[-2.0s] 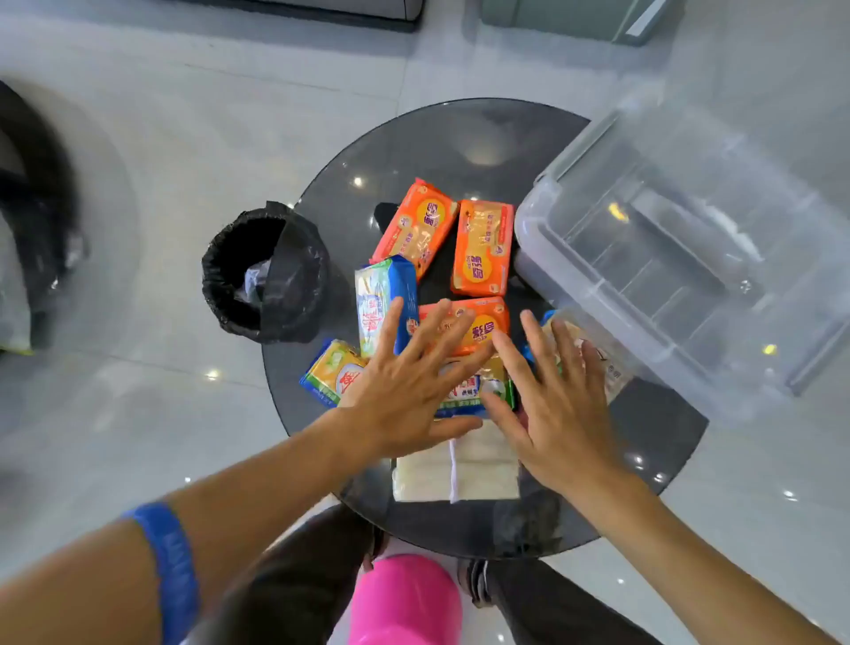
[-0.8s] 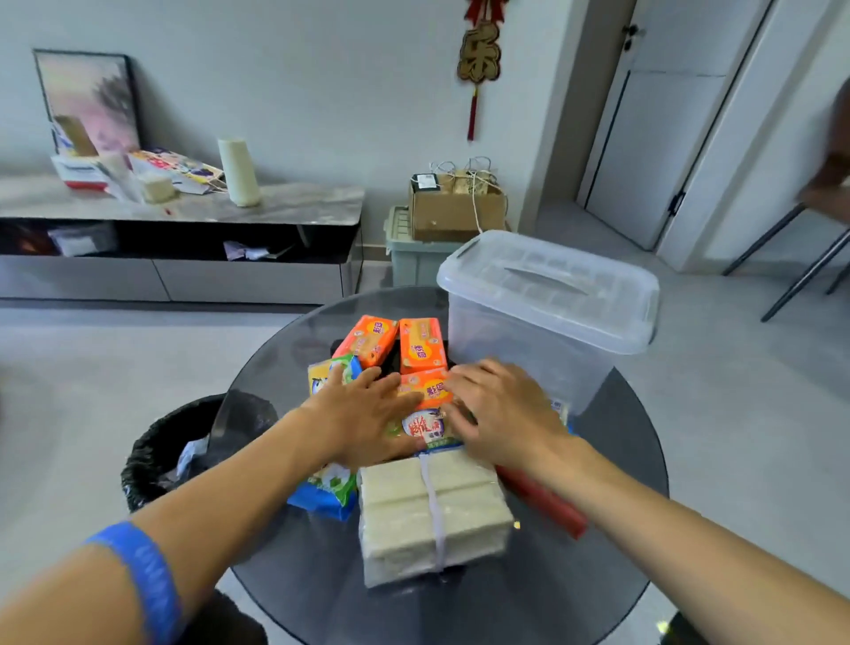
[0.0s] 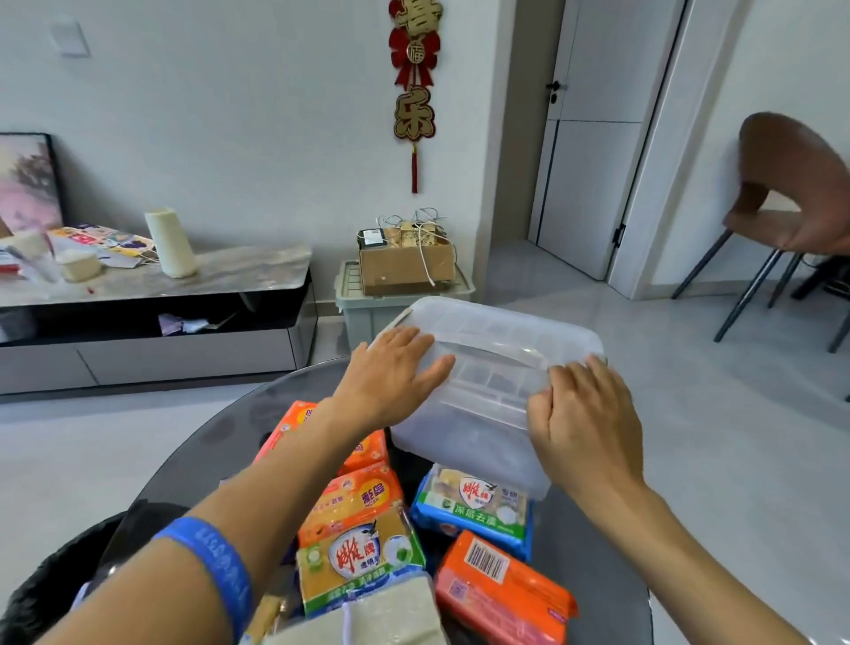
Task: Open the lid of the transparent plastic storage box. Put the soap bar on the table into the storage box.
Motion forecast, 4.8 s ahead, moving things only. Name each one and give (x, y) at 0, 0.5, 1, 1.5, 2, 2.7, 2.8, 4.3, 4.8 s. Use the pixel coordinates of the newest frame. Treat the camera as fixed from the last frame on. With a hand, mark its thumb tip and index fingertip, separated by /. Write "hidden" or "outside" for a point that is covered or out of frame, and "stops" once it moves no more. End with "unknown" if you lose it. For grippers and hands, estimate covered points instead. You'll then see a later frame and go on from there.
transparent plastic box lid: (489, 356) (486, 355) (482, 360) (486, 319) (637, 264) (485, 423) (487, 424) (487, 475) (487, 475)
transparent plastic storage box: (475, 419) (475, 419) (475, 419) (475, 419) (455, 355) (394, 266) (419, 278) (500, 396) (500, 396)
blue and yellow wrapped soap bar: (359, 557) (359, 557) (359, 557) (359, 557) (359, 557) (359, 557) (359, 557) (359, 557) (378, 564)
orange wrapped soap bar: (505, 592) (505, 592) (505, 592) (505, 592) (505, 592) (505, 592) (505, 592) (505, 592) (484, 588)
left hand: (449, 355)/(430, 332) (453, 361)/(439, 341) (448, 373)/(435, 348) (451, 389)/(424, 320) (446, 395)/(456, 388) (387, 319)/(402, 310) (408, 332)/(424, 323) (366, 550)/(370, 508) (364, 604)/(385, 514)
right hand: (551, 390)/(557, 404) (532, 385)/(553, 369) (504, 434)/(517, 411) (519, 372)/(539, 365) (663, 339)/(684, 338) (515, 473)/(515, 475) (530, 467)/(517, 472) (516, 514)/(512, 486) outside/(480, 524)

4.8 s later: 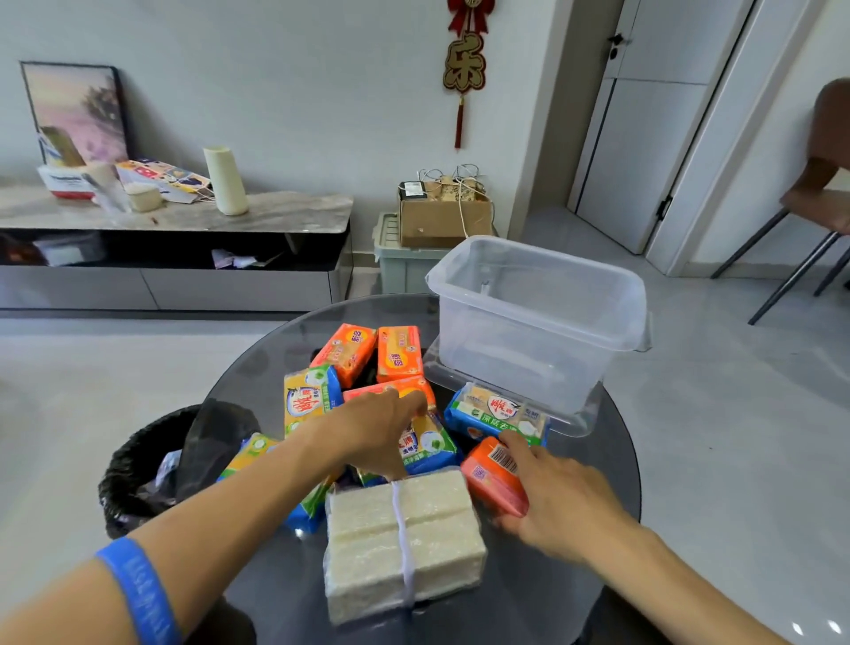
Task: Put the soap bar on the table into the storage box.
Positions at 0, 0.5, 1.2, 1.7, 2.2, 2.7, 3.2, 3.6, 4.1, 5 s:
blue and yellow wrapped soap bar: (414, 446) (413, 370) (506, 237) (467, 347) (459, 351) stops
orange wrapped soap bar: (499, 476) (544, 449) (586, 248) (518, 338) (507, 351) (505, 364) stops
orange wrapped soap bar: (392, 394) (392, 394) (392, 394) (392, 394) (392, 394) (392, 394) (394, 407) (402, 407) (498, 208) (466, 341)
blue and yellow wrapped soap bar: (497, 415) (497, 415) (497, 415) (497, 415) (497, 415) (497, 415) (487, 424) (490, 441) (577, 229) (558, 374)
left hand: (402, 473)/(421, 412) (410, 362)/(409, 366) (519, 252)/(483, 220) (491, 317)/(490, 305) (485, 327)/(483, 319) (410, 295)/(416, 292) (388, 420)/(395, 388) (406, 424)/(394, 383) (510, 217)/(486, 209) (498, 315)/(492, 303)
right hand: (489, 517)/(501, 426) (543, 437)/(512, 428) (564, 255)/(582, 239) (535, 330)/(518, 312) (531, 358)/(516, 349) (537, 274)/(517, 271) (490, 428)/(491, 410) (485, 468)/(496, 433) (582, 277)/(581, 241) (551, 365)/(550, 353)

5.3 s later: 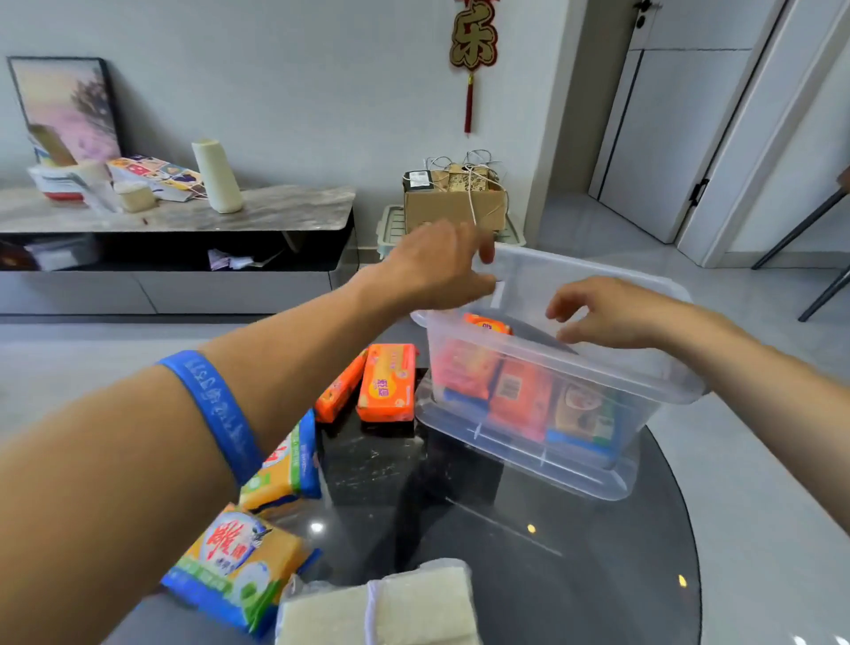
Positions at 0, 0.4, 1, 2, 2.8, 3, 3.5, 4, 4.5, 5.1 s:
blue and yellow wrapped soap bar: (284, 465) (284, 465) (254, 434) (544, 343) (528, 370) stops
blue and yellow wrapped soap bar: (236, 564) (236, 564) (188, 571) (612, 344) (593, 388) stops
orange wrapped soap bar: (340, 386) (340, 386) (340, 386) (340, 386) (340, 386) (340, 386) (329, 374) (319, 394) (286, 411) (530, 238)
orange wrapped soap bar: (388, 382) (388, 382) (388, 382) (388, 382) (388, 382) (388, 382) (381, 372) (375, 396) (356, 455) (649, 265)
left hand: (480, 280)/(480, 268) (301, 411)/(266, 392) (289, 444)/(265, 392) (582, 350)/(556, 307) (385, 282)/(403, 269) (327, 347)/(338, 330) (340, 404)/(334, 383) (326, 433)/(317, 403) (308, 423)/(288, 393) (541, 243)/(531, 205)
right hand: (559, 338)/(548, 324) (383, 337)/(377, 343) (244, 592)/(240, 503) (656, 364)/(560, 317) (559, 332)/(549, 317) (491, 291)/(476, 277) (360, 413)/(372, 375) (357, 443)/(368, 400) (371, 466)/(368, 463) (607, 258)/(627, 238)

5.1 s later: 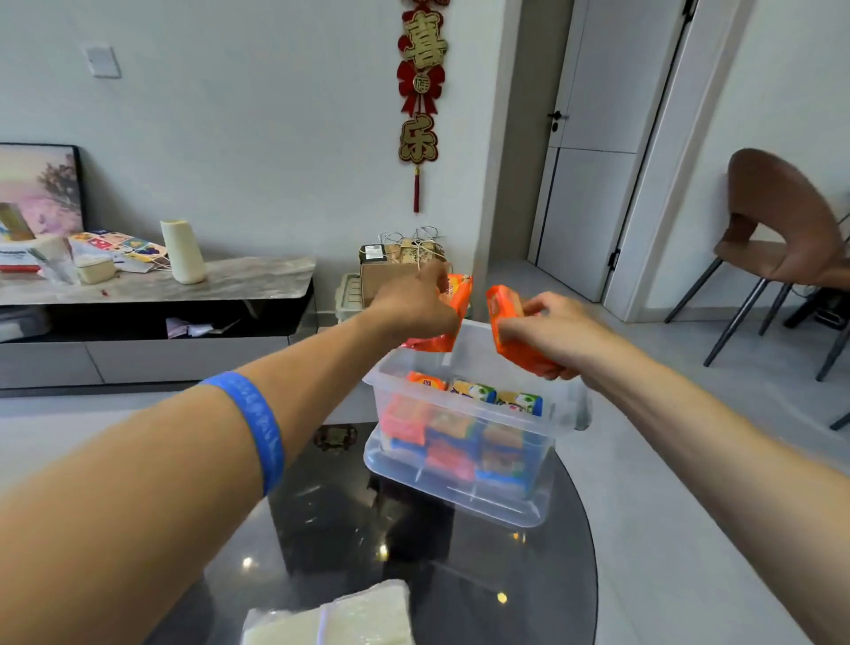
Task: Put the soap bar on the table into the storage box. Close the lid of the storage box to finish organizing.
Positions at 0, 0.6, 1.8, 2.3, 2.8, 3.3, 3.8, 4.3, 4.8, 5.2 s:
transparent plastic storage box: (470, 412) (470, 412) (470, 412) (470, 412) (470, 412) (470, 412) (470, 412) (464, 416) (451, 398) (348, 430)
orange wrapped soap bar: (442, 314) (415, 393) (404, 399) (404, 399) (404, 399) (404, 399) (404, 399) (404, 399) (384, 400) (253, 458)
orange wrapped soap bar: (521, 332) (518, 427) (524, 413) (524, 413) (524, 413) (524, 413) (524, 413) (524, 413) (514, 415) (426, 430)
tied bundle of white soap bars: (332, 621) (332, 621) outside (347, 452) (478, 292) (470, 375) (468, 378) (461, 381) (447, 392) (349, 424)
left hand: (454, 316)/(446, 288) (432, 386)/(437, 384) outside/(310, 615) (352, 549)/(295, 450) (484, 356)/(435, 285) (489, 394)/(449, 379) (458, 388)/(456, 378) (387, 368)/(381, 342) (369, 411)/(364, 376) (242, 490)/(236, 426)
right hand: (494, 328)/(512, 313) (500, 407)/(491, 413) outside/(321, 599) (401, 462)/(400, 351) (482, 287)/(509, 250) (477, 349)/(488, 347) (474, 383)/(485, 373) (542, 385)/(545, 365) (552, 413)/(580, 387) (468, 388)/(498, 364)

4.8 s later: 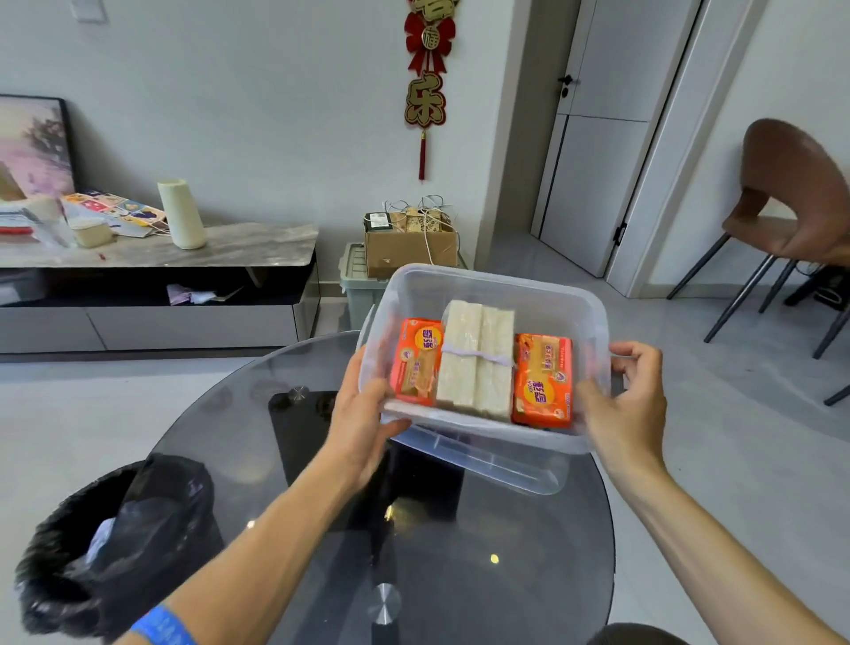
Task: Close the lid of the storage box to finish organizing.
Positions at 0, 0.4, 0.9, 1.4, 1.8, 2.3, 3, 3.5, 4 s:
transparent plastic box lid: (481, 455) (481, 455) (481, 455) (455, 439) (506, 436) (479, 321) (401, 349) stops
transparent plastic storage box: (481, 362) (379, 400) (204, 409) (229, 399) (241, 411) (320, 401) (379, 420) (389, 414) (389, 413)
orange wrapped soap bar: hidden hidden hidden (274, 463) (273, 475) (344, 463) (399, 463) stops
orange wrapped soap bar: hidden hidden hidden (199, 459) (199, 464) (283, 452) (342, 444) stops
blue and yellow wrapped soap bar: hidden hidden hidden (322, 432) (326, 449) (395, 441) (432, 444) (454, 445) (453, 445)
orange wrapped soap bar: (418, 360) (299, 412) (136, 422) (161, 407) (173, 405) (255, 396) (324, 378) stops
orange wrapped soap bar: (543, 379) (464, 390) (294, 375) (298, 369) (314, 381) (383, 375) (452, 369) stops
tied bundle of white soap bars: (475, 356) (384, 383) (228, 385) (241, 377) (257, 385) (327, 378) (390, 363) (396, 376) (395, 375)
left hand: (396, 374)/(391, 340) (280, 446)/(272, 383) (125, 442)/(117, 411) (139, 417)/(161, 406) (152, 411)/(163, 405) (247, 399)/(254, 379) (308, 364)/(310, 372) (311, 366)/(309, 336) (310, 366)/(318, 352)
right hand: (579, 378)/(610, 353) (502, 351)/(534, 327) (339, 344)/(343, 312) (382, 480)/(402, 463) (460, 470)/(465, 457) (454, 370)/(463, 362) (350, 385)/(350, 386) (484, 358)/(492, 366) (491, 358)/(483, 354)

